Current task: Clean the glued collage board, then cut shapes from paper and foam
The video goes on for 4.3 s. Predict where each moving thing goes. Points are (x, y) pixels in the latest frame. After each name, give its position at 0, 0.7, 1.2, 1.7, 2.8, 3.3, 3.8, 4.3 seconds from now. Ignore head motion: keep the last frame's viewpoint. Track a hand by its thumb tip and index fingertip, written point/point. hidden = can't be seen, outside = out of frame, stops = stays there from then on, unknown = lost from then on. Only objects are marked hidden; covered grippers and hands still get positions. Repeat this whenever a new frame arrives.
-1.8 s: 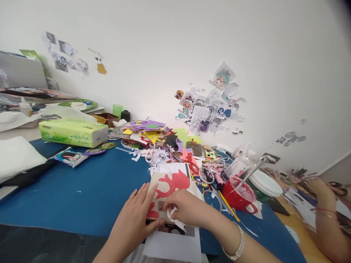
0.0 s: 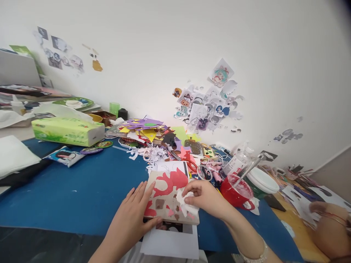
crumpled white tissue: (185, 201) (176, 210) (174, 213) (186, 197) (174, 208) (169, 211) (171, 203) (186, 200)
right hand: (184, 202)/(181, 199) (178, 210)/(177, 219) (178, 211)/(175, 217) (188, 194)/(184, 194) (178, 203)/(177, 212) (169, 212)/(170, 219) (176, 205)/(172, 215) (190, 209)/(186, 217)

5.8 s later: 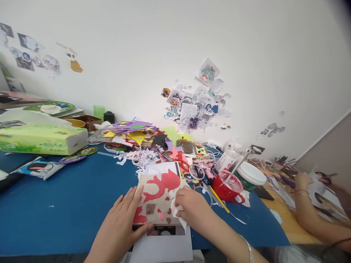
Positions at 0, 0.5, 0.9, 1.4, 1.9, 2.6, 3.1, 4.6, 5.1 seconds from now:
crumpled white tissue: (178, 211) (174, 208) (177, 208) (186, 216) (193, 207) (189, 213) (190, 182) (176, 187) (169, 199)
left hand: (149, 222)/(144, 188) (149, 220)/(144, 187) (148, 220)/(144, 188) (148, 220)/(144, 187) (149, 221)/(143, 187) (149, 221)/(143, 187) (148, 221)/(139, 185) stops
right hand: (180, 211)/(176, 209) (177, 208)/(174, 213) (181, 208)/(178, 212) (191, 214)/(186, 217) (195, 198)/(196, 202) (191, 224)/(183, 219) (196, 189)/(188, 186) (182, 184)/(174, 186) (176, 195)/(168, 197)

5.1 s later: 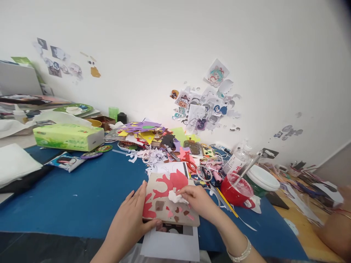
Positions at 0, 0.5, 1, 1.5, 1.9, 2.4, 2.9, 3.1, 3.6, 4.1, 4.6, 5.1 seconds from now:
crumpled white tissue: (177, 197) (188, 205) (188, 206) (189, 215) (190, 213) (177, 213) (183, 201) (174, 204) (170, 210) (159, 200) (168, 186) (160, 197)
right hand: (183, 194)/(175, 195) (198, 212)/(188, 207) (196, 213)/(187, 210) (203, 217)/(194, 210) (195, 225)/(184, 218) (184, 224)/(175, 218) (197, 204)/(185, 204) (189, 210)/(176, 206) (182, 207)/(170, 202) (158, 213)/(153, 206) (177, 188)/(165, 187) (167, 198)/(156, 200)

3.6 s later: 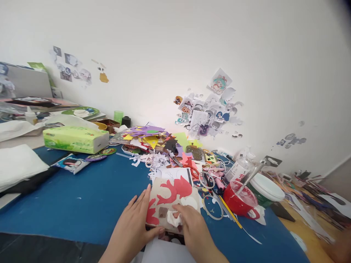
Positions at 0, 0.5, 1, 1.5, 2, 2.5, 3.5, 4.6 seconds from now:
crumpled white tissue: (173, 218) (162, 207) (171, 192) (163, 203) (146, 216) (167, 197) (161, 195) (170, 201)
left hand: (160, 225)/(151, 187) (159, 223)/(149, 187) (161, 224)/(149, 188) (156, 229)/(146, 186) (147, 224)/(141, 183) (153, 222)/(143, 184) (153, 224)/(144, 186) (155, 224)/(148, 188)
right hand: (186, 215)/(174, 209) (161, 220)/(155, 213) (181, 195)/(169, 193) (170, 205)/(159, 206) (153, 225)/(146, 230) (177, 198)/(166, 197) (167, 203)/(159, 206) (176, 212)/(165, 201)

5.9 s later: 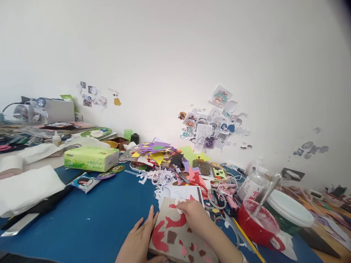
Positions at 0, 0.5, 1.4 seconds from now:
crumpled white tissue: (179, 207) (188, 201) (193, 207)
right hand: (185, 212)/(173, 210) (194, 206)/(182, 199) (198, 212)/(187, 205)

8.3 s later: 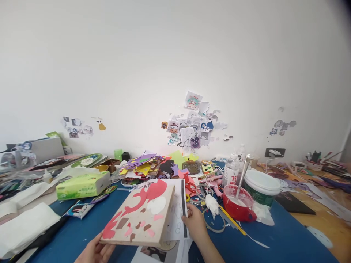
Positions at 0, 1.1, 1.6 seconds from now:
white paper sheet with cartoon line drawing: (176, 210) (171, 218) (169, 218)
right hand: (185, 218)/(181, 209) (193, 221)/(190, 215) (192, 219)/(189, 214)

